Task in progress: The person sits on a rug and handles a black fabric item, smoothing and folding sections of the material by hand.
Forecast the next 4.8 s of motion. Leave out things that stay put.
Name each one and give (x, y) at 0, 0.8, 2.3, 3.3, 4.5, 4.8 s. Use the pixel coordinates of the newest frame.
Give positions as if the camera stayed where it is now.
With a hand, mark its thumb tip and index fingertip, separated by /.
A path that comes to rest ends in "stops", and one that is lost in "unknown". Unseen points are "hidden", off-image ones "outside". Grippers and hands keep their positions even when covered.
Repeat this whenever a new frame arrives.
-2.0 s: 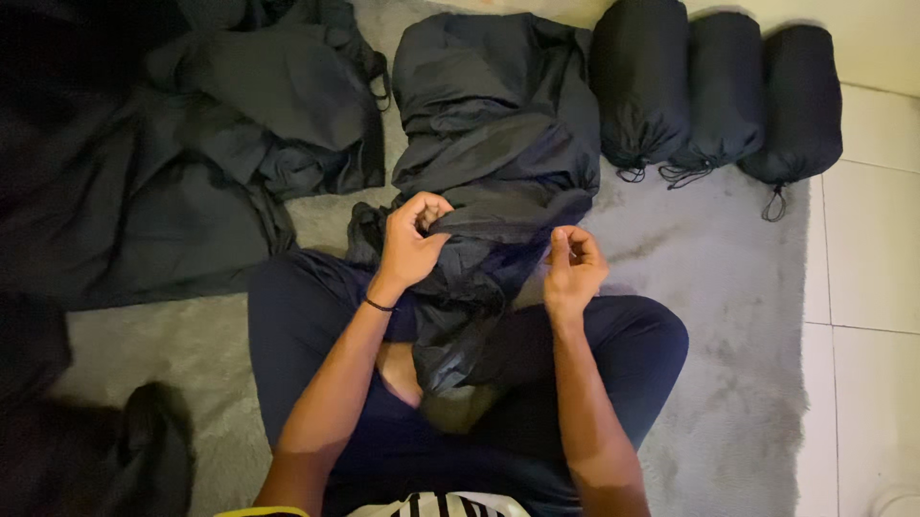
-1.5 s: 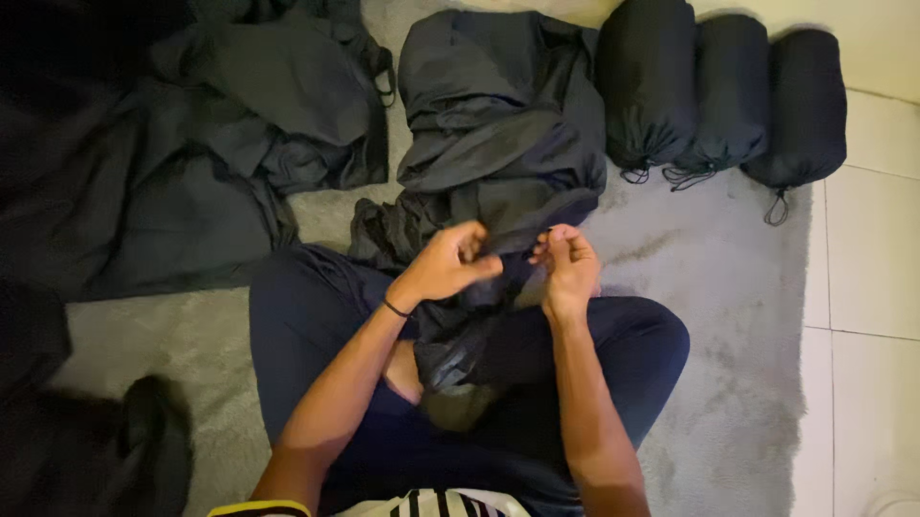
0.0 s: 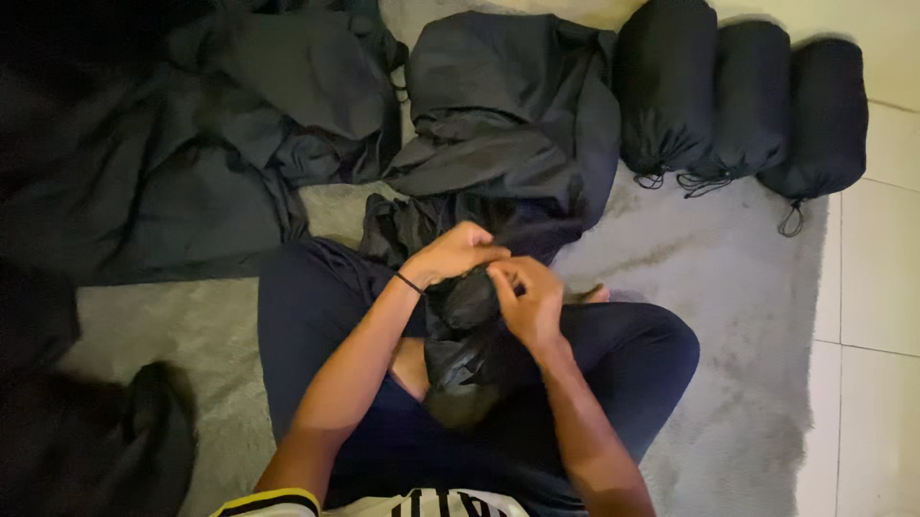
left hand: (504, 251)/(492, 262) (498, 220)/(490, 214) (512, 259)/(521, 253) (509, 258)/(528, 247) (499, 265)/(526, 244) (502, 270)/(521, 237)
right hand: (492, 268)/(493, 269) (524, 259)/(523, 257) (527, 252)/(529, 252) (539, 251)/(540, 258) stops

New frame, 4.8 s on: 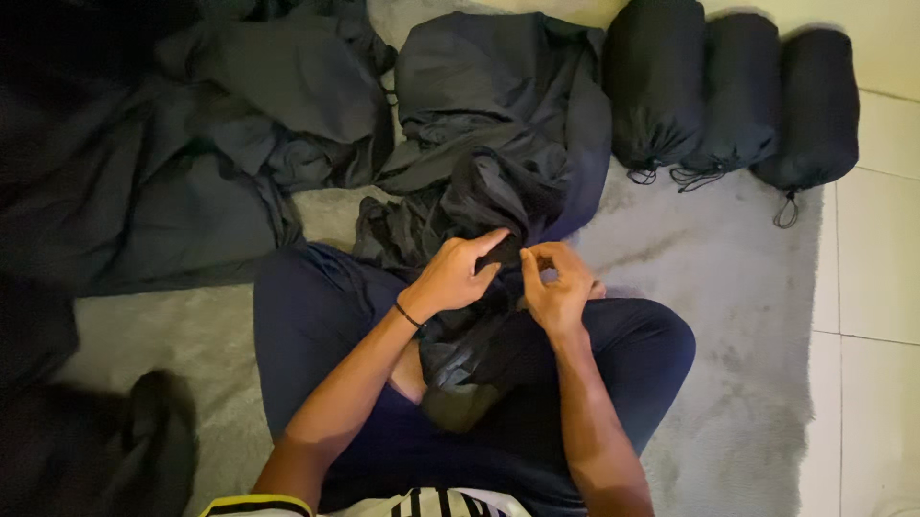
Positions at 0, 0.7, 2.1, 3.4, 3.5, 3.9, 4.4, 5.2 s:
left hand: (493, 267)/(511, 234) (477, 266)/(504, 210) (507, 262)/(510, 228) (484, 230)/(478, 228) (478, 221)/(474, 218) (435, 195)/(428, 205) (469, 219)/(457, 217) (492, 231)/(493, 234)
right hand: (527, 248)/(528, 253) (510, 258)/(512, 262) (522, 253)/(522, 260) (575, 233)/(575, 245) (580, 234)/(582, 245) (585, 225)/(586, 231) (580, 232)/(569, 238) (505, 254)/(507, 254)

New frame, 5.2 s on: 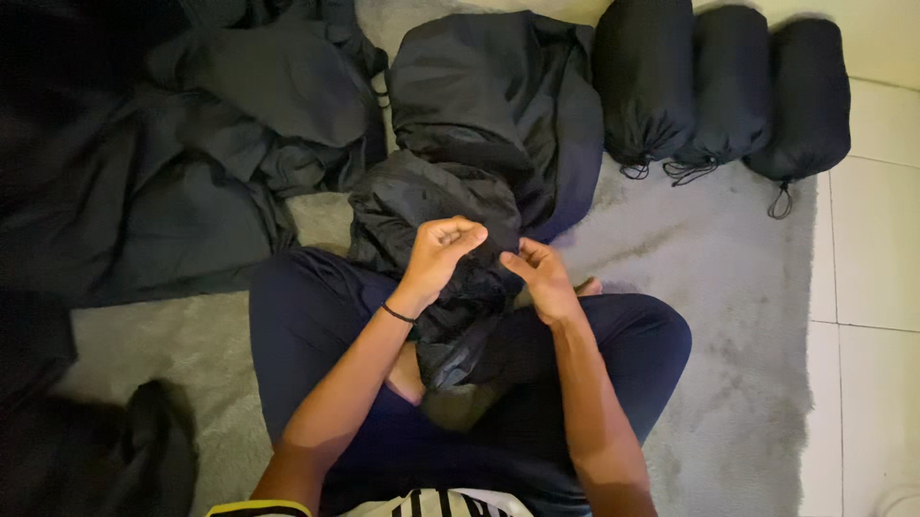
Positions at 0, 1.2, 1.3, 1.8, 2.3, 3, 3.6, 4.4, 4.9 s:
black fabric item: (486, 181) (485, 183) (485, 183) (486, 183) (501, 185) (517, 181) (508, 173) (483, 171) (488, 164)
left hand: (486, 231)/(488, 234) (495, 255)/(491, 254) (494, 254)/(490, 254) (498, 252)/(487, 249) (432, 231)/(389, 192) (504, 226)/(471, 255) (424, 202)/(386, 166) (466, 235)/(453, 247) (460, 210)/(461, 223)
right hand: (501, 253)/(503, 254) (524, 246)/(519, 240) (523, 247)/(515, 241) (516, 250)/(517, 241) (623, 217)/(628, 208) (566, 234)/(593, 215) (482, 277)/(503, 278) (537, 231)/(520, 229) (524, 242)/(507, 224)

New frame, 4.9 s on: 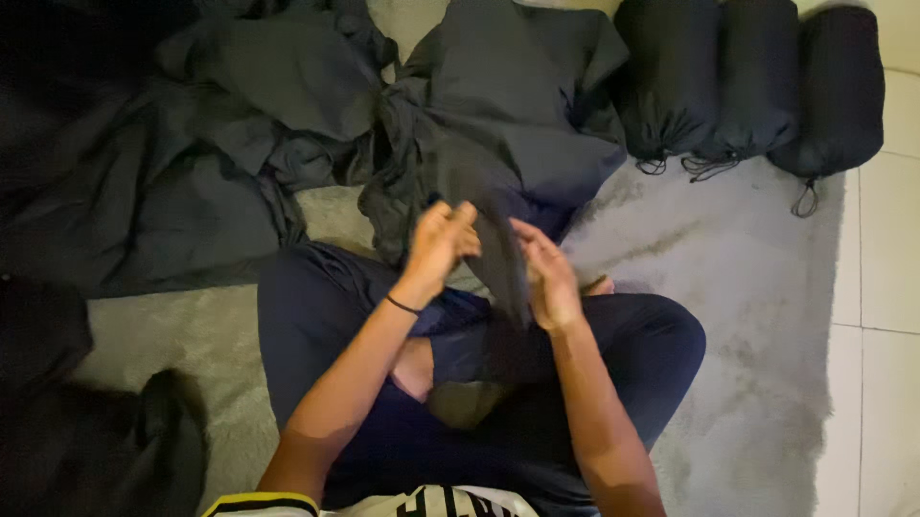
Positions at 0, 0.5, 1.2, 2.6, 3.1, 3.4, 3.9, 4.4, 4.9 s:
black fabric item: (496, 161) (498, 153) (497, 159) (492, 183) (494, 181) (496, 183) (496, 181) (495, 180) (506, 178)
left hand: (467, 208)/(467, 220) (510, 248)/(505, 227) (523, 297)/(512, 295) (520, 277)/(518, 271) (426, 195)/(419, 199) (435, 210)/(419, 191) (525, 299)/(520, 276) (440, 204)/(442, 215) (441, 198)/(476, 196)
right hand: (532, 242)/(515, 222) (485, 258)/(507, 220) (523, 244)/(525, 226) (527, 244)/(527, 239) (467, 281)/(476, 280) (444, 308)/(446, 289) (511, 247)/(506, 230) (460, 303)/(450, 288) (477, 267)/(479, 267)

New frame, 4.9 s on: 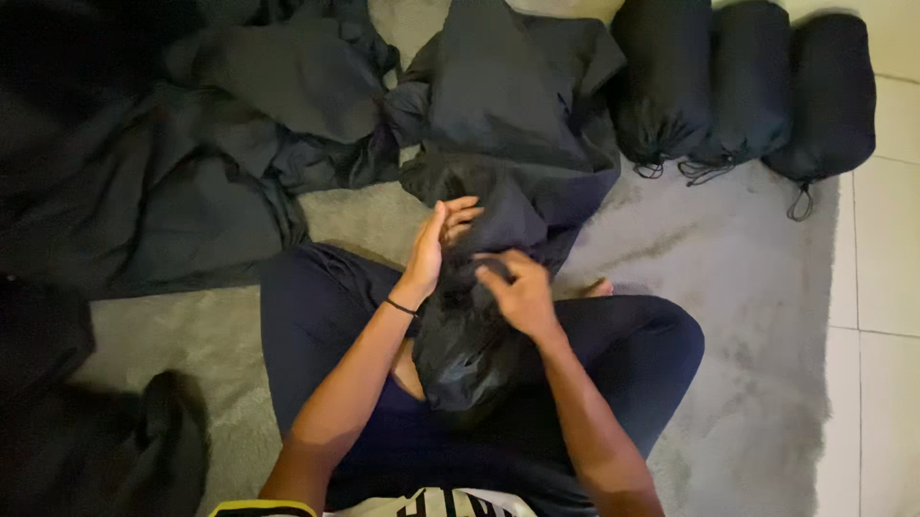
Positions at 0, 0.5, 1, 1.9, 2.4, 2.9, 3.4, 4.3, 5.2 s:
left hand: (440, 201)/(474, 199) (499, 249)/(497, 234) (488, 237)/(484, 252) (438, 211)/(438, 219) (449, 215)/(450, 224) (477, 233)/(469, 239) (521, 291)/(507, 286) (494, 268)/(476, 262) (489, 250)/(482, 248)
right hand: (476, 268)/(478, 269) (509, 254)/(512, 231) (510, 254)/(510, 241) (470, 281)/(489, 285) (469, 281)/(480, 298) (544, 236)/(535, 260) (538, 240)/(529, 261) (553, 233)/(547, 251) (496, 272)/(504, 280)

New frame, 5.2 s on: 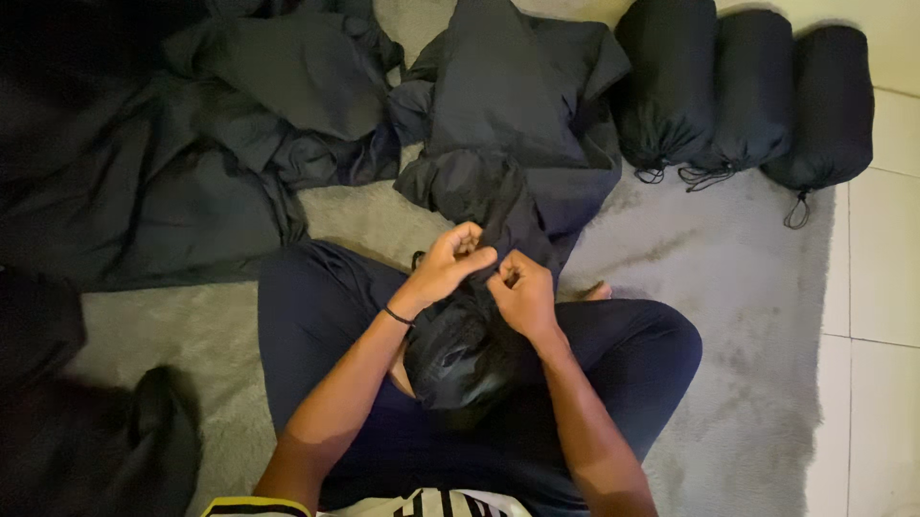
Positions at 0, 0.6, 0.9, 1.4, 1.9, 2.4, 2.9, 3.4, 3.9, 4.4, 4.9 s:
left hand: (493, 252)/(485, 250) (497, 253)/(493, 257) (473, 228)/(477, 238) (462, 219)/(465, 229) (509, 269)/(489, 260) (503, 259)/(487, 263) (475, 235)/(462, 244) (476, 234)/(469, 241) (511, 281)/(491, 270) (498, 260)/(481, 266) (473, 245)/(461, 252)
right hand: (498, 275)/(506, 283) (517, 251)/(509, 279) (503, 254)/(519, 284) (514, 248)/(523, 280) (533, 243)/(536, 276) (533, 242)/(533, 270) (509, 251)/(511, 278) (523, 247)/(520, 274) (527, 248)/(524, 273) (521, 249)/(516, 274) (503, 255)/(505, 281)

